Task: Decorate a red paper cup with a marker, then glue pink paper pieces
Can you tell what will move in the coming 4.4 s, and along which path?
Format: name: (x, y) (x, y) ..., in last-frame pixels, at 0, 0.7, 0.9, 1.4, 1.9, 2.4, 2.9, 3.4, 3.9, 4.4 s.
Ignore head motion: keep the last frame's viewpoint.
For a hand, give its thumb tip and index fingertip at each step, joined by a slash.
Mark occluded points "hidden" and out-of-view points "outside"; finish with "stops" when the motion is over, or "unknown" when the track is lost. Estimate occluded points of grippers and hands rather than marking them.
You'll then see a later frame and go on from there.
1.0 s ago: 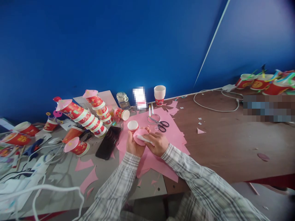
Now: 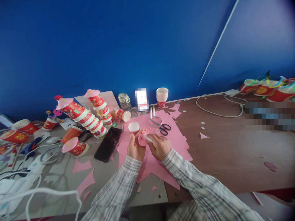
left hand: (132, 132)/(142, 130) (135, 131)/(143, 130) (135, 132)/(145, 130) (135, 132)/(149, 131) (134, 132)/(148, 130) (134, 131)/(146, 130) stops

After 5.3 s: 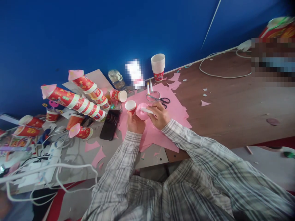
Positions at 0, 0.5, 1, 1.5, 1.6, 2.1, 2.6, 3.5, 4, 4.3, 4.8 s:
white glue stick: (148, 110) (147, 109) (146, 113) (143, 115) (146, 112) (148, 108) (149, 108) (144, 115) (146, 110) stops

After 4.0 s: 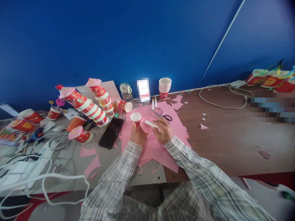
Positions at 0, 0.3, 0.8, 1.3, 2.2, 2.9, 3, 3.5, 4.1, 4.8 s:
left hand: (134, 123)/(143, 120) (135, 122)/(141, 119) (136, 123)/(140, 119) (139, 123)/(143, 121) stops

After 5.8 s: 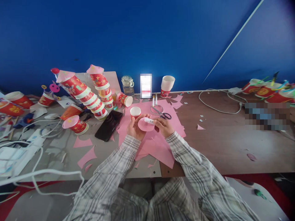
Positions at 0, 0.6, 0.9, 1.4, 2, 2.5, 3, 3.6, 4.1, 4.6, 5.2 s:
right hand: (154, 121)/(150, 122) (155, 122)/(153, 117) (153, 123)/(153, 117) (152, 123)/(152, 118) (149, 126)/(148, 121) (149, 126)/(148, 121) (151, 124)/(150, 120) (153, 123)/(152, 118) (151, 124)/(150, 119) (149, 127)/(147, 122) (151, 125)/(150, 120)

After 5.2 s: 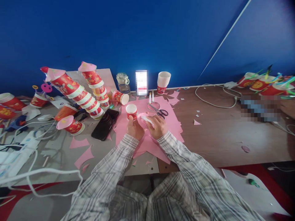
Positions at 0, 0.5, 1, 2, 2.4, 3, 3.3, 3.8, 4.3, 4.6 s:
pink paper cone: (143, 120) (143, 122) (149, 118) (144, 118) (144, 116) (142, 119) (144, 119) (142, 120) stops
white glue stick: (148, 120) (148, 119) (154, 115) (150, 116) (148, 118) (147, 120) (149, 117) (148, 117) (147, 118) (146, 120)
left hand: (131, 115)/(144, 113) (132, 115)/(146, 114) (129, 114)/(143, 113) (132, 115)/(143, 112) (130, 114)/(138, 114) (131, 115)/(141, 113) stops
right hand: (147, 122)/(146, 118) (148, 121)/(147, 116) (155, 115)/(154, 112) (150, 119)/(149, 114) (148, 120)/(146, 115) (146, 122)/(143, 116) (149, 120)/(146, 113) (149, 120)/(146, 113) (148, 120)/(145, 115) (146, 122)/(144, 117)

